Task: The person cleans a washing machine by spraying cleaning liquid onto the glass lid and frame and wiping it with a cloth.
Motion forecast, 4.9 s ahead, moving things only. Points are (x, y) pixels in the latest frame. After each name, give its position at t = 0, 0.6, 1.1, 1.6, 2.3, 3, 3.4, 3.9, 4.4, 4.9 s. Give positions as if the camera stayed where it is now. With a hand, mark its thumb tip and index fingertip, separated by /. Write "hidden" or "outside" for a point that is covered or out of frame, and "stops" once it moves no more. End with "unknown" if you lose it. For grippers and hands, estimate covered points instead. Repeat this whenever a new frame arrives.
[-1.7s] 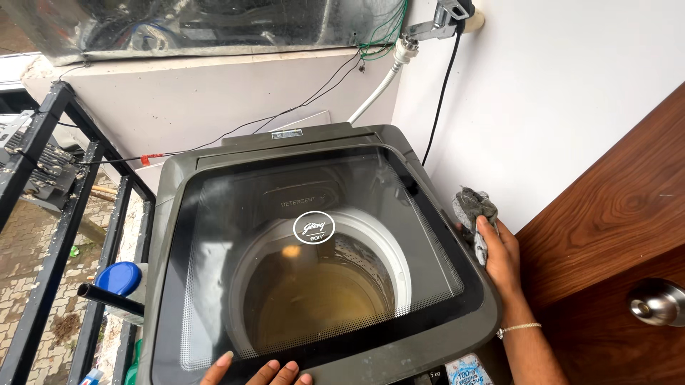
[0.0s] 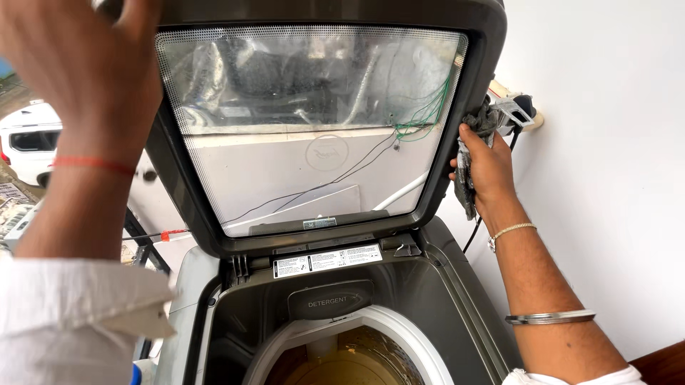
washing machine glass lid: (316, 126) (309, 132) (310, 131) (307, 127) (310, 128) (316, 129) (323, 127) (336, 145) stops
grey cleaning cloth: (476, 139) (465, 132) (458, 168) (406, 216) (371, 220) (322, 229) (320, 232) (307, 241) (288, 245) (291, 250)
left hand: (123, 44)/(51, 2) (182, 203)/(207, 215) (177, 207)/(206, 218) (178, 209)/(203, 218) (178, 207)/(205, 215) (177, 207)/(206, 218) (187, 206)/(200, 216) outside outside outside
right hand: (463, 125)/(463, 132) (450, 119)/(450, 129) (444, 170)/(462, 161) (389, 221)/(404, 207) (354, 233)/(376, 203) (313, 257)/(318, 219) (317, 258)/(315, 222) (308, 270)/(308, 236) (295, 270)/(292, 238) (294, 277)/(293, 244)

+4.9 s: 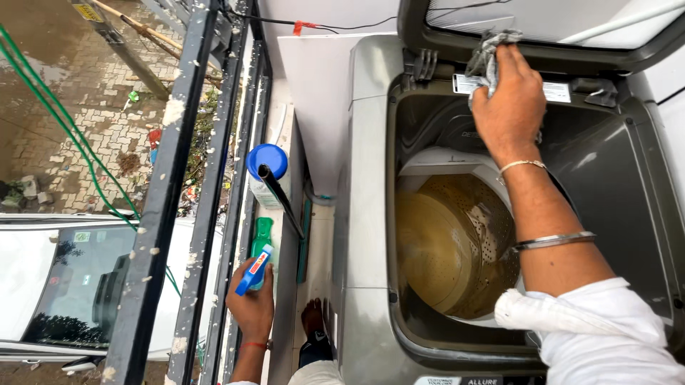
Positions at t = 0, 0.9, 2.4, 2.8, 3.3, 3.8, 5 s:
grey cleaning cloth: (493, 56) (508, 56) (510, 59) (510, 59) (526, 58) (517, 61) (519, 48)
spray bottle with blue trigger: (256, 275) (465, 35) (540, 106) (624, 127) (440, 110) (225, 270) (228, 265)
left hand: (271, 268)/(250, 257) (459, 72)/(453, 23) (473, 125)/(478, 77) (517, 154)/(532, 104) (384, 138)/(369, 100) (254, 249)/(246, 235) (264, 268)/(243, 248)
right hand: (482, 89)/(500, 49) (496, 92)/(517, 52) (498, 95)/(520, 52) (497, 93)/(521, 55) (516, 77)/(541, 43) (511, 80)/(532, 46) (521, 78)/(534, 41)

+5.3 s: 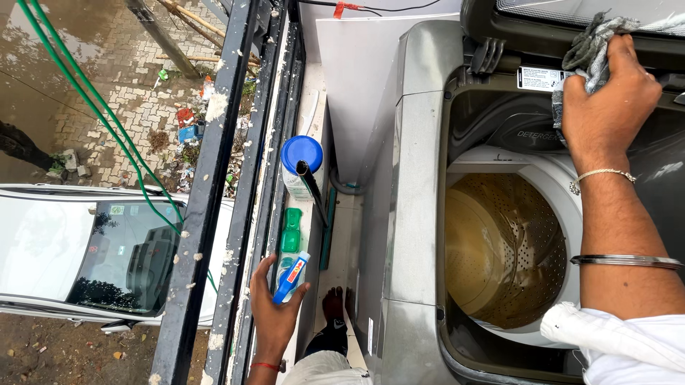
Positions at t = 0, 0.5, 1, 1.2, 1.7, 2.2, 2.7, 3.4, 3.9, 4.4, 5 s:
washing machine glass lid: (573, 15) (573, 15) (573, 15) (573, 15) (573, 15) outside outside outside outside outside outside
grey cleaning cloth: (589, 51) (590, 48) (582, 57) (578, 60) (581, 59) outside outside outside outside outside outside
spray bottle with blue trigger: (289, 280) (297, 274) (319, 285) (322, 270) (322, 270) hidden hidden hidden hidden hidden hidden
left hand: (307, 284)/(272, 253) (294, 269)/(277, 250) (298, 270)/(276, 245) (299, 281)/(261, 258) (398, 234)/(384, 217) outside outside outside outside outside outside
right hand: (589, 88)/(610, 48) (587, 83)/(610, 46) (582, 86)/(603, 49) (580, 88)/(599, 51) (582, 79)/(606, 38) outside (533, 11)/outside outside outside outside outside

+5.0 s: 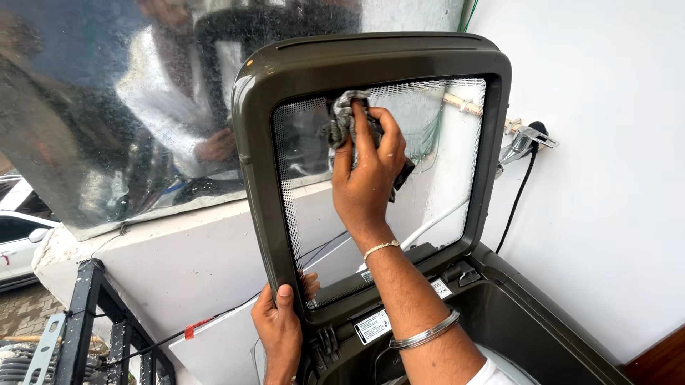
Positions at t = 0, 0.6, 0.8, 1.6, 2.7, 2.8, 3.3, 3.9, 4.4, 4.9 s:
washing machine glass lid: (380, 192) (370, 188) (364, 188) (365, 186) (359, 183) (361, 182) (363, 181) (370, 181) (372, 180) (376, 178)
grey cleaning cloth: (353, 128) (365, 125) (378, 119) (480, 94) (463, 202) (461, 199) (393, 188) (327, 251) (335, 282) (337, 275)
left hand: (285, 282)/(302, 277) (279, 283)/(292, 276) (277, 283)/(289, 277) (283, 285)/(288, 281) (280, 284)/(286, 280) (280, 285)/(286, 280) (283, 283)/(289, 280) (264, 302)/(286, 294) (271, 294)/(292, 291) (268, 296)/(283, 307)
right hand: (347, 142)/(356, 107) (347, 140)/(366, 105) (365, 131)/(374, 99) (472, 111)/(486, 85) (450, 214)/(469, 197) (446, 209)/(468, 193) (373, 206)/(393, 173) (308, 274)/(302, 253) (325, 318)/(315, 308) (323, 294)/(312, 290)

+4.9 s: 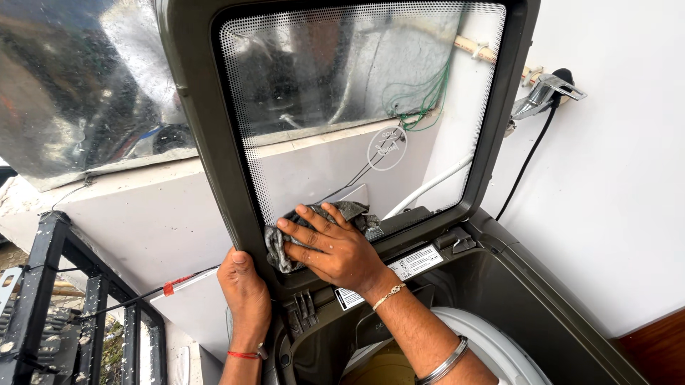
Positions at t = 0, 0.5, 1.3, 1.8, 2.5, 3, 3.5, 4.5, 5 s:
washing machine glass lid: (362, 130) (367, 132) (379, 126) (380, 126) (373, 131) (364, 138) (371, 132) (361, 143) (370, 145)
grey cleaning cloth: (312, 233) (270, 118) (264, 255) (242, 189) (258, 257) (344, 256) (307, 224) (458, 156) (337, 144)
left hand: (238, 254)/(259, 265) (237, 256)/(272, 238) (246, 265)/(252, 250) (233, 259)/(266, 241) (228, 264)/(251, 247) (226, 254)/(270, 236) (246, 246)/(272, 233) (246, 245)/(268, 236) (252, 242)/(275, 232)
right hand: (297, 252)/(285, 248) (277, 129)/(265, 101) (257, 279)/(249, 256) (237, 215)/(221, 182) (251, 279)/(238, 254) (338, 272)/(337, 255) (295, 237)/(280, 220) (445, 161)/(475, 154) (322, 155)/(311, 129)

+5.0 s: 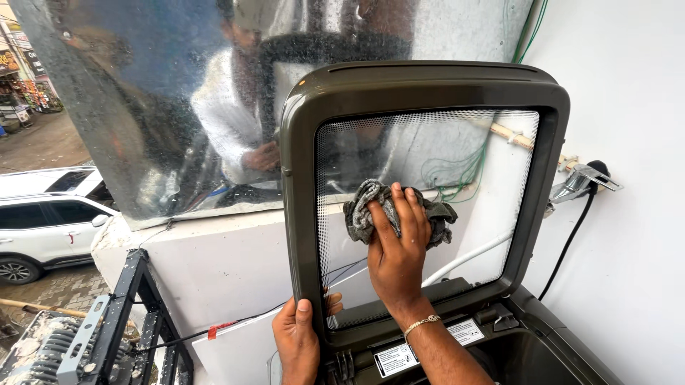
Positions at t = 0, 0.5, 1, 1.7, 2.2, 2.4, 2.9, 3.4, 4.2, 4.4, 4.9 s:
washing machine glass lid: (420, 216) (418, 213) (410, 215) (408, 211) (416, 212) (414, 213) (407, 215) stops
grey cleaning cloth: (394, 214) (345, 188) (415, 72) (540, 125) (403, 145) (364, 174) (360, 237) (483, 210) (497, 273) (479, 284) (382, 318)
left hand: (303, 295)/(322, 288) (302, 295)/(321, 289) (300, 290)/(317, 286) (301, 292)/(319, 287) (305, 294)/(322, 290) (303, 298)/(321, 295) (290, 305)/(313, 299) (288, 303)/(311, 296) (295, 309)/(319, 302) (296, 308)/(318, 301) (292, 309)/(313, 305)
right hand: (379, 223)/(372, 200) (332, 199)/(318, 179) (415, 85)/(402, 45) (506, 126)/(545, 113) (379, 167)/(392, 135) (331, 202)/(338, 171) (347, 261)/(343, 243) (459, 223)/(474, 198) (465, 294)/(495, 287) (441, 295)/(463, 295) (345, 336)/(365, 332)

